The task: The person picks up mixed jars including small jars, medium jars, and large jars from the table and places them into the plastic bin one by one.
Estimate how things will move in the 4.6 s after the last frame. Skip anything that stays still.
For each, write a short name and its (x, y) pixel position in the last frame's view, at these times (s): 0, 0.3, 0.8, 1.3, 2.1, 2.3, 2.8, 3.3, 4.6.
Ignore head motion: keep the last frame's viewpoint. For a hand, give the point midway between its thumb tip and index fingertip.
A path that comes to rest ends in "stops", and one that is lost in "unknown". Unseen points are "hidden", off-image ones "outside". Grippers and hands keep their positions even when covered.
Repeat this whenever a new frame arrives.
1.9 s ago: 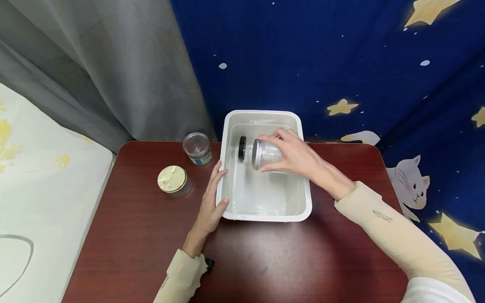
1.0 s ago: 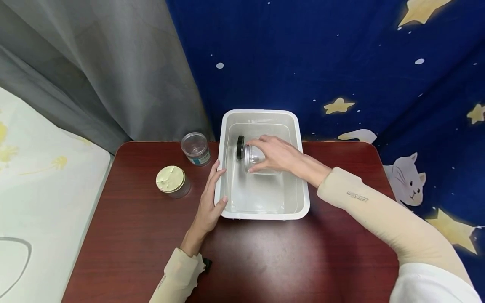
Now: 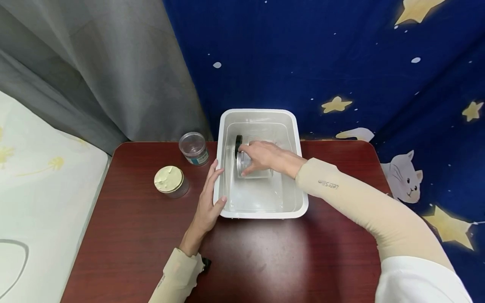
clear jar with silver lid: (255, 165) (253, 171) (256, 176) (259, 180) (261, 184) (262, 186) (262, 199) stops
left hand: (220, 182) (220, 182) (221, 182) (221, 182) (221, 182) (220, 182) (221, 182) (220, 182) (202, 177)
right hand: (236, 163) (235, 169) (237, 175) (241, 179) (243, 181) (241, 180) (240, 178) (241, 175) (249, 169)

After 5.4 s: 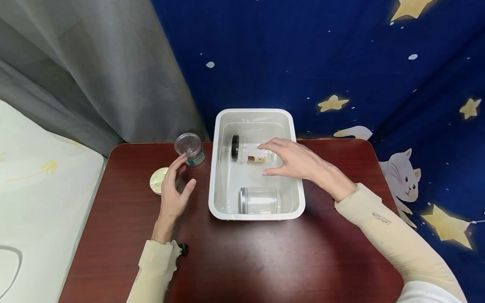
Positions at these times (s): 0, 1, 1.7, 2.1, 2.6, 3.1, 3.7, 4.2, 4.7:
left hand: (186, 167) (183, 152) (181, 146) (182, 146) (183, 146) (187, 148) (186, 148) (186, 146) (186, 142)
right hand: (257, 161) (270, 157) (280, 152) (284, 152) stops

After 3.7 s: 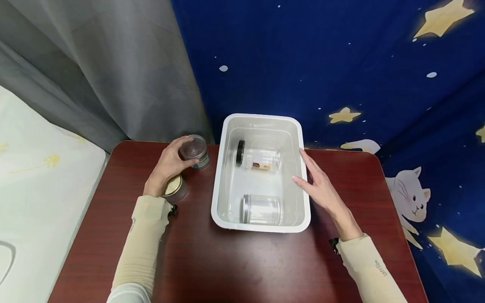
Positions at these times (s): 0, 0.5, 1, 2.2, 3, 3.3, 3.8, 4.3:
left hand: (190, 150) (191, 148) (191, 143) (182, 141) (187, 143) (190, 141) (191, 140) (196, 141)

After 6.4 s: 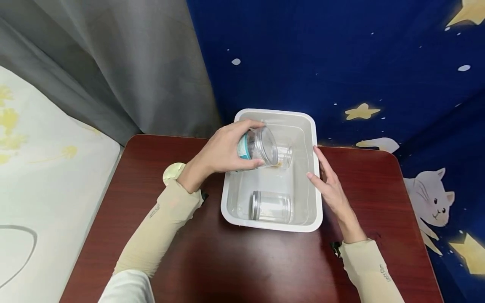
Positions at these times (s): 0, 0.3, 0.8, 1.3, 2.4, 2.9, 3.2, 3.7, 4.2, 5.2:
clear jar with teal label: (256, 146) (262, 149) (266, 154) (268, 162) (267, 172) (263, 175) stops
left hand: (260, 143) (268, 148) (275, 151) (281, 161) (278, 172) (273, 174) (270, 176) (268, 177) (269, 176) (277, 171)

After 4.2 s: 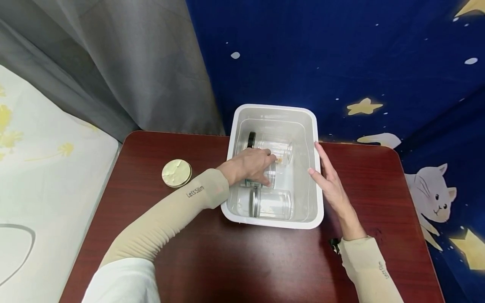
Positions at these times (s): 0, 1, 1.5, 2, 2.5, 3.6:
left hand: (269, 173) (278, 168) (275, 169) (271, 167) (267, 160) (253, 155)

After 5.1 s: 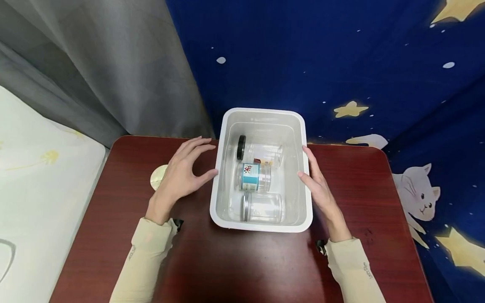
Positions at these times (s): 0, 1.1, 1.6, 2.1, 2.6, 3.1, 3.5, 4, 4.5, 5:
left hand: (211, 160) (188, 164) (180, 169) (170, 172) (167, 176) (165, 183) (166, 184) (164, 184) (165, 183) (164, 180)

